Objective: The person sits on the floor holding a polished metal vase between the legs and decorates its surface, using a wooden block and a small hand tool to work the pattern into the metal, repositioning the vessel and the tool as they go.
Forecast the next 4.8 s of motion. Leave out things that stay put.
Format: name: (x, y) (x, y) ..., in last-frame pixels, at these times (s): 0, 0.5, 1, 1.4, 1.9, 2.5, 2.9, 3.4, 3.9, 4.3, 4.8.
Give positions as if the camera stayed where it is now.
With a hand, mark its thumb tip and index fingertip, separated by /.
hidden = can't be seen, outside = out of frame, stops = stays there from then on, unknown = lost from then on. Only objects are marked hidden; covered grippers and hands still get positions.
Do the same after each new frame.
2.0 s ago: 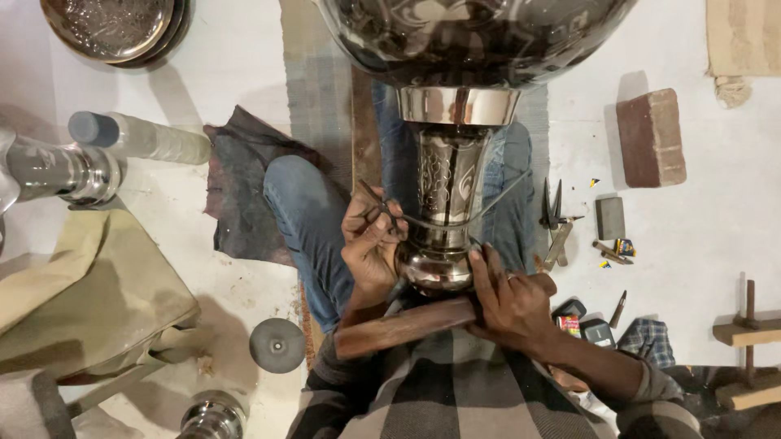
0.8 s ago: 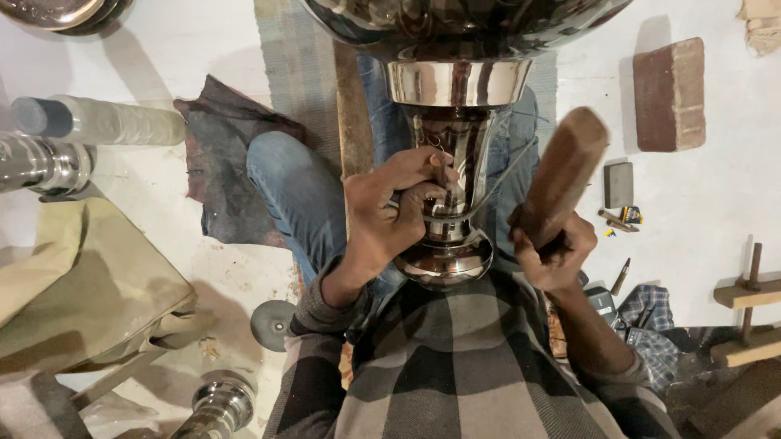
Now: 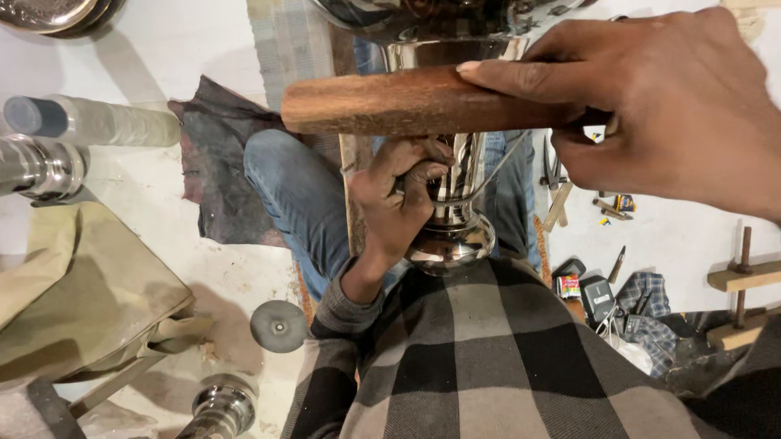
wooden mallet stick: (439, 102) (427, 71) (451, 116) (506, 151) (559, 157) (544, 117) (440, 116) (431, 98) (515, 100) (588, 86) (537, 162)
small metal engraving chisel: (434, 149) (426, 147) (438, 151) (446, 154) (457, 158) (444, 151) (438, 153) (432, 155) (453, 158) (347, 168) (445, 109)
left hand: (423, 158)/(433, 142) (417, 154)/(420, 137) (415, 170)/(434, 154) (414, 187)/(448, 158) (402, 175)/(454, 152) (409, 174)/(435, 142) (418, 161)/(424, 155) (418, 170)/(425, 163) (407, 190)/(440, 151) (352, 155)/(343, 146) (433, 113)/(446, 88)
right hand: (579, 131)/(498, 75) (569, 117)/(480, 63) (569, 136)/(517, 64) (595, 181)/(600, 133) (594, 217)/(596, 162) (595, 192)/(596, 117) (559, 150)/(496, 82) (562, 139)/(507, 87) (583, 167)/(571, 100) (566, 136)/(606, 52) (505, 207)/(515, 190)

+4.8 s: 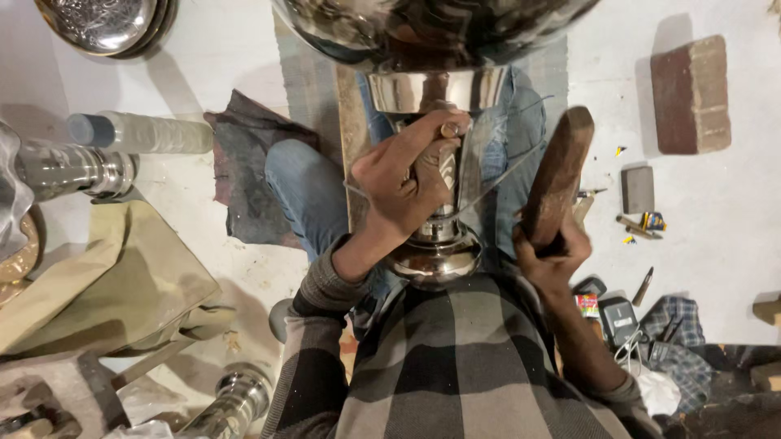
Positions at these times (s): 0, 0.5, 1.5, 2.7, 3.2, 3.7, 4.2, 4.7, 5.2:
wooden mallet stick: (558, 179) (529, 101) (584, 143) (559, 139) (585, 50) (471, 81) (620, 48) (569, 158) (589, 194)
small metal engraving chisel: (448, 132) (472, 122) (517, 103) (461, 103) (437, 104) (441, 106) (445, 109) (488, 119) (489, 141)
left hand: (437, 134)/(448, 111) (416, 129)/(436, 102) (459, 118)/(509, 85) (409, 136)/(451, 82) (413, 120)/(425, 87) (408, 140)/(416, 131) (416, 155)/(429, 95) (430, 148)/(488, 102) (424, 145)/(492, 118)
right hand: (521, 224)/(533, 206) (639, 163)/(626, 89) (557, 220)/(576, 172) (542, 214)/(579, 159) (650, 155)/(624, 58) (614, 126)/(554, 47) (624, 121)/outside (564, 214)/(582, 160) (535, 250)/(554, 244)

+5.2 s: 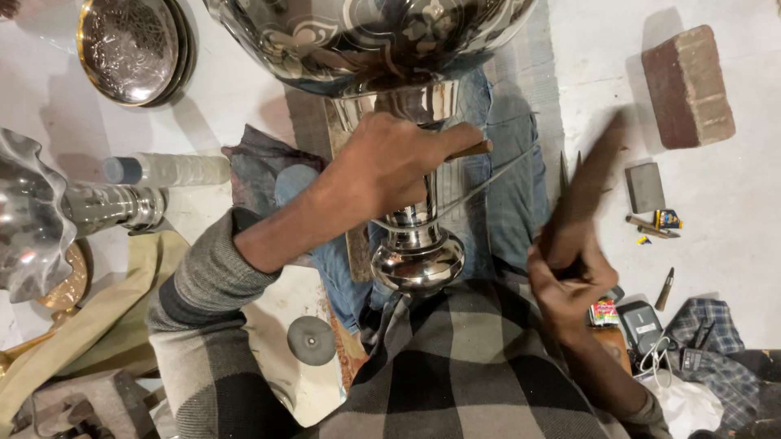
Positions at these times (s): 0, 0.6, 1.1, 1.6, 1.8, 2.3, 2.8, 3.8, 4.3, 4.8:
wooden mallet stick: (586, 195) (525, 196) (537, 137) (467, 77) (431, 99) (369, 80) (429, 64) (556, 167) (531, 222) (541, 199)
small metal engraving chisel: (471, 150) (434, 132) (441, 129) (407, 126) (400, 128) (382, 134) (404, 125) (452, 142) (473, 180) (440, 132)
left hand: (410, 159)/(471, 129) (392, 160)/(432, 118) (393, 159)/(433, 108) (390, 145)/(396, 113) (389, 150)/(390, 137) (386, 151)/(385, 135) (390, 152)/(392, 119) (402, 175)/(440, 120) (411, 168)/(486, 165) (396, 151)/(433, 114)
right hand: (537, 255)/(555, 247) (514, 252)/(538, 207) (596, 199)/(605, 131) (582, 140)/(522, 65) (557, 129)/(478, 49) (534, 136)/(432, 59) (551, 113)/(479, 35) (598, 223)/(605, 146) (542, 261)/(572, 225) (527, 250)/(555, 206)

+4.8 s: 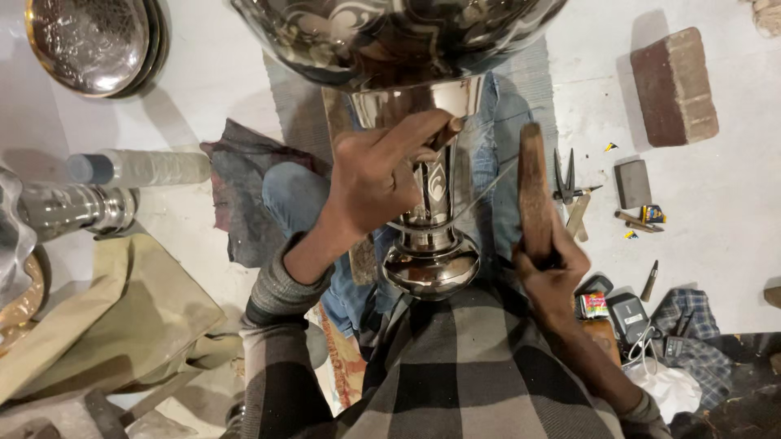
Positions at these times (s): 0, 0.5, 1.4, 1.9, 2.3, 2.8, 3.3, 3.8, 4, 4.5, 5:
wooden mallet stick: (535, 198) (621, 82) (473, 61) (427, 113) (443, 113) (571, 116) (596, 256) (559, 184) (548, 142) (507, 121) (467, 94)
small metal engraving chisel: (448, 132) (454, 130) (417, 133) (432, 140) (444, 146) (458, 152) (484, 192) (427, 133) (451, 131) (442, 133) (433, 135)
left hand: (401, 151)/(442, 114) (409, 163)/(448, 108) (397, 167)/(409, 124) (394, 164)/(397, 142) (399, 167)/(414, 148) (414, 175)/(454, 139) (431, 175)/(502, 182) (416, 152)/(418, 116) (410, 152)/(440, 115) (404, 156)/(443, 140) (399, 164)/(422, 120)
right hand: (521, 247)/(548, 204) (622, 184)/(627, 111) (580, 134)/(540, 39) (555, 110)/(433, 44) (575, 118)/(484, 41) (597, 185)/(590, 111) (572, 263)/(618, 247) (527, 249)/(544, 208) (544, 223)/(568, 165) (610, 161)/(577, 83) (581, 143)/(535, 55)

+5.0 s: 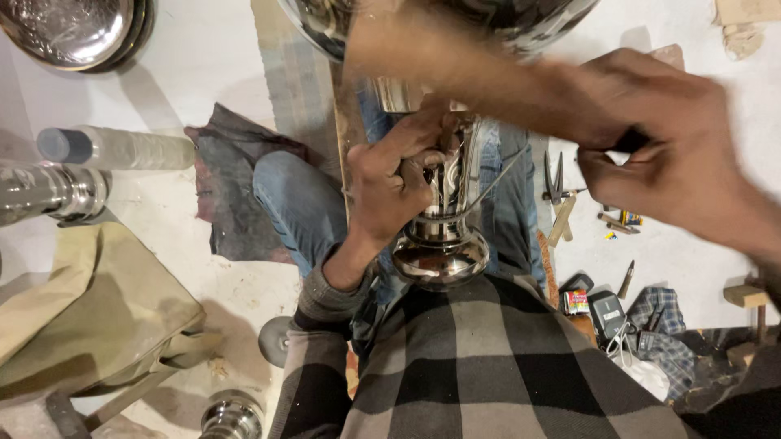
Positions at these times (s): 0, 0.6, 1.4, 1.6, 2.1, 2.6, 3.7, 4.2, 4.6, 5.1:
wooden mallet stick: (488, 88) (467, 99) (457, 86) (475, 76) (535, 144) (602, 227) (498, 96) (421, 76) (416, 71) (562, 171)
small metal engraving chisel: (448, 128) (435, 134) (418, 142) (433, 140) (474, 155) (493, 188) (441, 144) (421, 140) (424, 153) (451, 152)
left hand: (411, 156)/(439, 112) (403, 163)/(413, 137) (416, 154)/(419, 131) (415, 156)/(430, 131) (440, 176)/(476, 138) (439, 175)/(511, 180) (427, 151)/(440, 136) (419, 160)/(420, 129) (419, 165)/(419, 148) (453, 153)/(473, 126)
right hand: (593, 140)/(561, 53) (608, 122)/(495, 54) (586, 118)/(513, 39) (595, 140)/(539, 47) (601, 197)/(611, 130) (570, 270)/(583, 252) (609, 129)/(548, 50) (563, 116)/(467, 34) (580, 130)/(490, 62) (517, 228)/(527, 212)

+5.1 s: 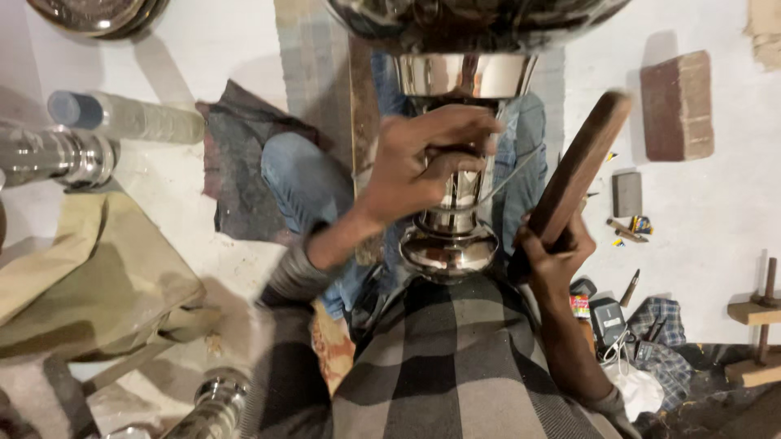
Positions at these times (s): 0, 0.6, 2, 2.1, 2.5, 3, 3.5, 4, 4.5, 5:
wooden mallet stick: (577, 173) (535, 208) (498, 131) (502, 116) (496, 114) (545, 155) (577, 255) (531, 262) (548, 292) (556, 266)
small metal engraving chisel: (470, 144) (508, 197) (442, 154) (438, 149) (455, 155) (475, 162) (498, 201) (495, 227) (509, 218) (500, 219)
left hand: (472, 145)/(495, 119) (476, 175)/(525, 185) (430, 157)/(438, 138) (428, 162)/(438, 138) (432, 160)/(443, 150) (428, 178)/(481, 148) (455, 169)/(515, 193) (472, 192)/(512, 213) (474, 192)/(519, 214) (471, 176)/(517, 202)
right hand: (527, 227)/(538, 213) (512, 254)/(540, 215) (564, 193)/(561, 131) (566, 169)/(564, 101) (595, 141)/(522, 65) (599, 209)/(609, 144) (521, 266)/(534, 246) (522, 266)/(538, 267) (511, 268)/(513, 274) (505, 261)/(524, 266)

